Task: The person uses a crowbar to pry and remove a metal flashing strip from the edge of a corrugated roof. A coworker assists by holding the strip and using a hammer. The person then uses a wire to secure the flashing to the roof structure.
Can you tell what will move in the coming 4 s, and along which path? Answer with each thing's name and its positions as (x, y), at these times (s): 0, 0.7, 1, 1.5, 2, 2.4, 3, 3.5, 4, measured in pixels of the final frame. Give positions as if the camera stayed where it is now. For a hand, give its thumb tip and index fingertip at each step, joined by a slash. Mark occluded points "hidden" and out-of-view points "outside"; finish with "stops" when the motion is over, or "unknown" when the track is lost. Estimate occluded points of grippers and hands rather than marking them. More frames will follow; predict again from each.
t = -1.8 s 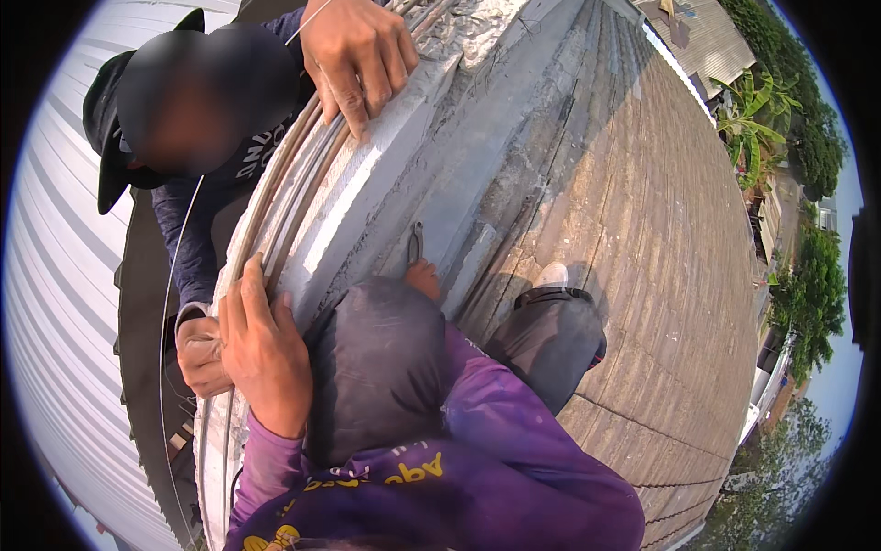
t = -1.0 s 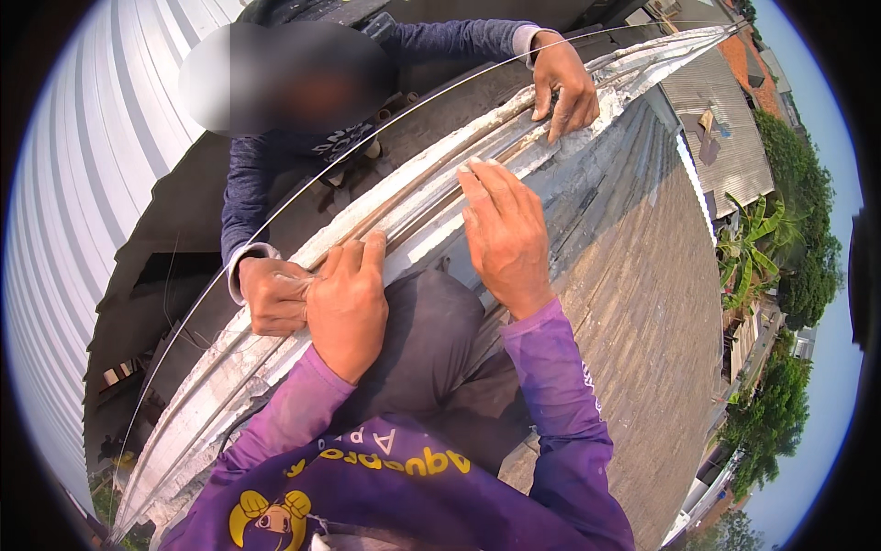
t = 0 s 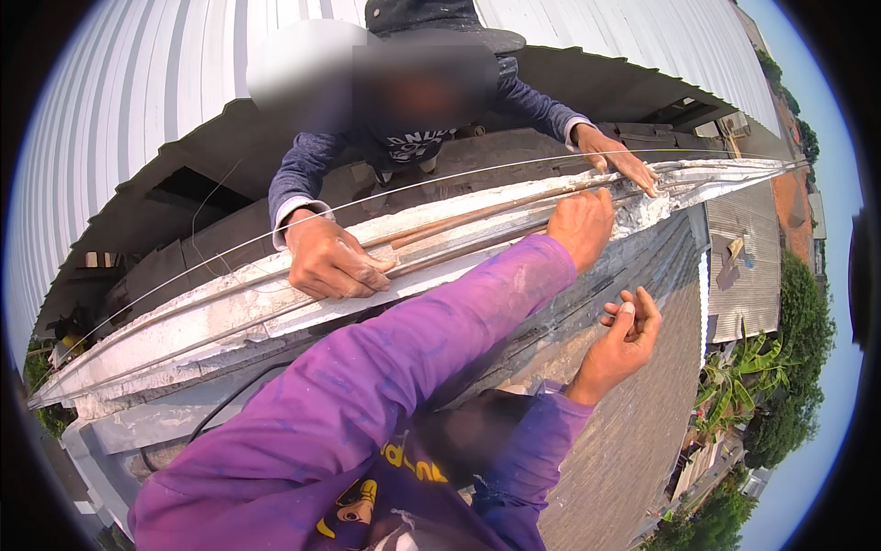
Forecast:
thin tie wire: (200, 241) (207, 236) (298, 264) (356, 271) (537, 235) (700, 390) hidden (589, 235) (569, 218)
left hand: (592, 214)/(589, 205) (584, 222)/(582, 213) (572, 226)/(569, 217) (565, 215)/(562, 206) (592, 217)/(585, 208) (593, 213)/(581, 204) (592, 219)/(579, 211) (584, 213)/(570, 200) (586, 201)/(579, 187)
right hand: (626, 303)/(633, 286) (372, 263)/(369, 247) (363, 265)/(351, 251) (448, 194)/(428, 194) (746, 263)/(744, 227) unknown

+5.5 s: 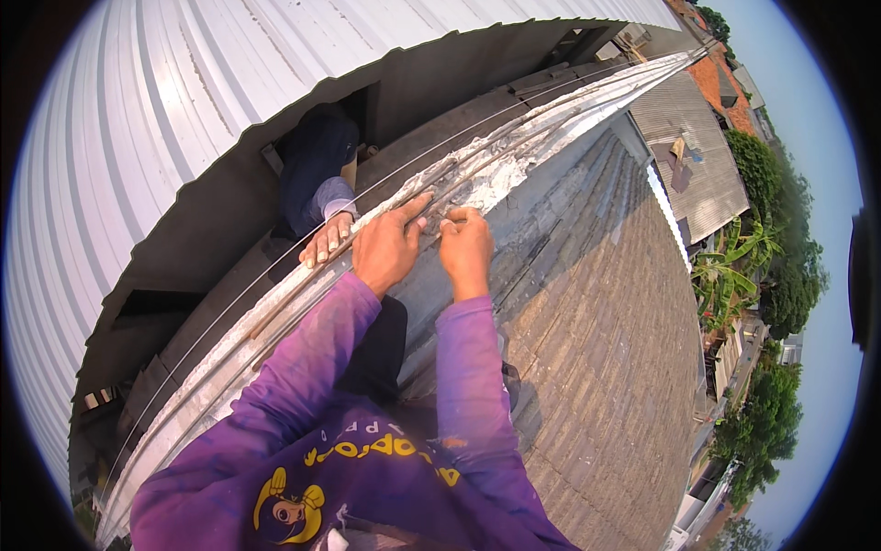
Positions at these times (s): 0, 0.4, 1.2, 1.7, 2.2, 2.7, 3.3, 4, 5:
thin tie wire: (438, 231) (435, 211) (452, 223) (450, 232) (448, 227) (444, 223) (444, 223) (443, 219) (457, 226)
left hand: (423, 222)/(427, 194) (424, 224)/(428, 198) (433, 221)/(437, 196) (425, 234)/(436, 199) (436, 232)/(438, 197) (440, 220)/(430, 200) (440, 222)/(428, 199) (433, 221)/(429, 200) (441, 229)/(439, 201)
right hand: (447, 220)/(448, 219) (443, 198)/(451, 203) (461, 202)/(461, 205) (455, 230)/(455, 229) (458, 219)/(446, 217) (450, 220)/(449, 211) (452, 221)/(449, 213) (453, 213)/(451, 205) (462, 215)/(460, 219)

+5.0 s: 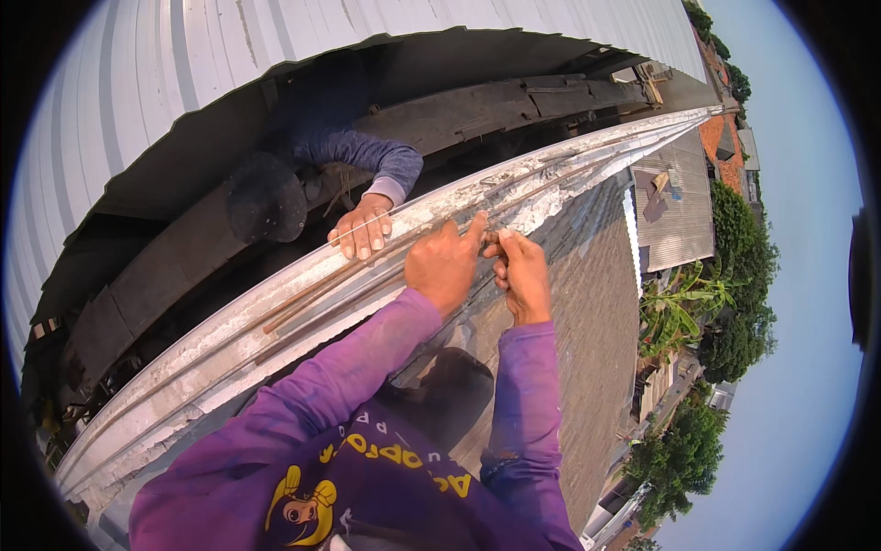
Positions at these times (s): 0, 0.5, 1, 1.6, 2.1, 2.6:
thin tie wire: (491, 242) (474, 244) (443, 365) (467, 353) (473, 327) (481, 251)
left hand: (478, 243)/(484, 215) (474, 232)/(475, 209) (469, 227)/(469, 208) (467, 227)/(468, 206) (465, 239)/(467, 216) (478, 238)/(480, 213)
right hand: (500, 234)/(495, 236) (490, 235)/(494, 231) (486, 224)/(476, 232) (490, 225)/(485, 231) (492, 244)/(493, 240) (493, 233)/(490, 241)

